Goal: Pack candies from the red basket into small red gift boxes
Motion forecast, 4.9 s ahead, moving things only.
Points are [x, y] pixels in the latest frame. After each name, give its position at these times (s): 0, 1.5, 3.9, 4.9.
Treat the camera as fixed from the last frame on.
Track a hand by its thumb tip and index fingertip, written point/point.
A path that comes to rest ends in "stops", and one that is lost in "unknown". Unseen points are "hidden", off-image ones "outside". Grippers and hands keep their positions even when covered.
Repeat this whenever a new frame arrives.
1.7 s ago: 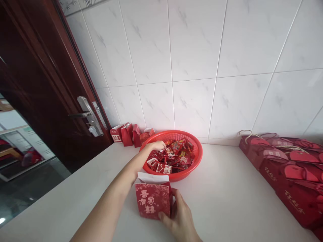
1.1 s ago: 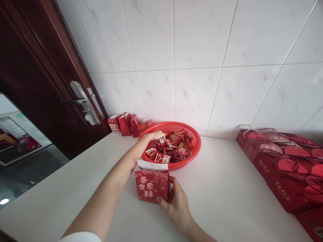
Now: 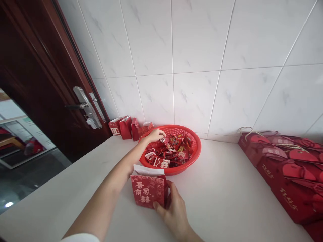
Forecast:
right hand: [155, 202]/[161, 188] [157, 202]/[163, 186] [179, 162]/[176, 157] [175, 147]/[174, 149]

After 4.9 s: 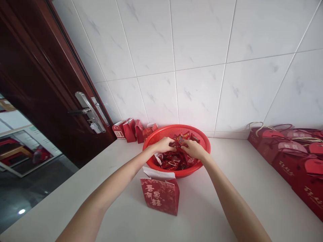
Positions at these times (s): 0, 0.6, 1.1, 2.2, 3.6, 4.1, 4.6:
long red and gold candy packet: hidden [187, 145] [186, 148] [185, 145] [191, 133] [194, 137] [193, 137]
left hand: [177, 150]/[172, 150] [179, 138]/[179, 142] [175, 142]/[181, 137] [179, 141]/[180, 139] [179, 143]/[177, 138] [169, 166]/[176, 155] [176, 172]/[187, 162]
right hand: [182, 147]/[181, 149] [187, 153]/[181, 149] [188, 144]/[182, 140] [185, 140]/[184, 137] [186, 134]/[189, 135] [190, 130]/[191, 132] [190, 131]/[191, 133]

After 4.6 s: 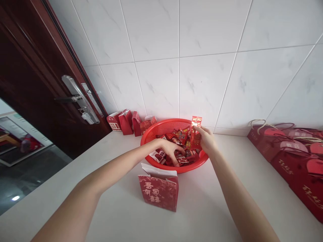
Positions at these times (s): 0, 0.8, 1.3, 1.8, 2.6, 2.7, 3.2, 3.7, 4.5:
left hand: [175, 167]/[186, 158] [173, 167]/[186, 165] [175, 160]/[180, 158] [180, 138]/[179, 133] [177, 134]/[178, 128] [177, 133]/[178, 129] [177, 135]/[177, 131] [177, 136]/[175, 136] [185, 163]/[191, 152]

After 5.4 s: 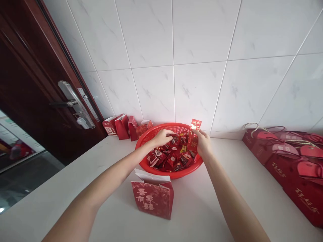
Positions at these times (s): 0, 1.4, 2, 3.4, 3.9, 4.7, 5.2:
left hand: [170, 138]/[177, 138] [169, 162]/[177, 161] [179, 149]/[178, 149] [176, 154]/[181, 154] [179, 162]/[185, 154] [177, 137]/[176, 136] [174, 140]/[178, 138]

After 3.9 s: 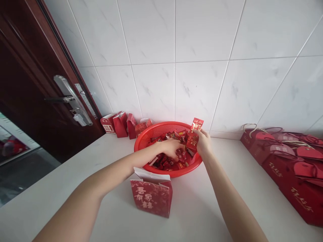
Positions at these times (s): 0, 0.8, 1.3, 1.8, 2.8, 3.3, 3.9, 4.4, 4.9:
dark red candy with gold pattern: hidden hidden hidden [181, 151] [178, 128] [184, 127] [184, 133] [191, 133] [192, 133]
left hand: [178, 162]/[184, 153] [177, 136]/[175, 135] [174, 139]/[177, 137] [182, 156]/[185, 151] [180, 129]/[177, 128] [181, 129]/[183, 128] [187, 136]/[188, 128] [180, 166]/[186, 160] [179, 160]/[183, 160]
right hand: [193, 130]/[194, 131] [192, 130]/[193, 130] [192, 130]/[193, 131] [192, 131]/[193, 131] [186, 131]/[188, 130] [188, 132]/[192, 130] [184, 129]/[187, 130] [193, 127]/[195, 129] [194, 127]/[196, 129]

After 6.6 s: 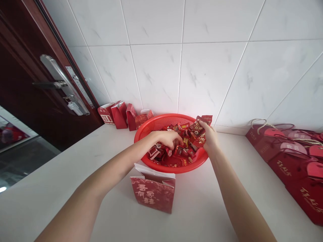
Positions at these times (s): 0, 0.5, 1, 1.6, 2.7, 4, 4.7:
long red and gold candy packet: [202, 130] [202, 131] [201, 131] [201, 131] [198, 132] [201, 142] [194, 152]
dark red candy with gold pattern: [196, 127] [196, 127] [196, 127] [195, 128] [193, 130] [190, 134] [185, 148]
small red candy with round white emblem: hidden hidden [178, 146] [182, 128] [181, 125] [165, 121] [163, 142]
left hand: [171, 149]/[183, 146] [173, 156]/[171, 150] [175, 154]/[178, 153] [185, 127]/[189, 128] [185, 128]/[188, 121] [168, 126]/[170, 115] [160, 152]/[160, 132]
right hand: [197, 121]/[200, 122] [197, 121]/[200, 123] [197, 121]/[199, 123] [196, 121]/[198, 123] [190, 122]/[192, 124] [183, 129]/[182, 124] [171, 146]/[175, 138]

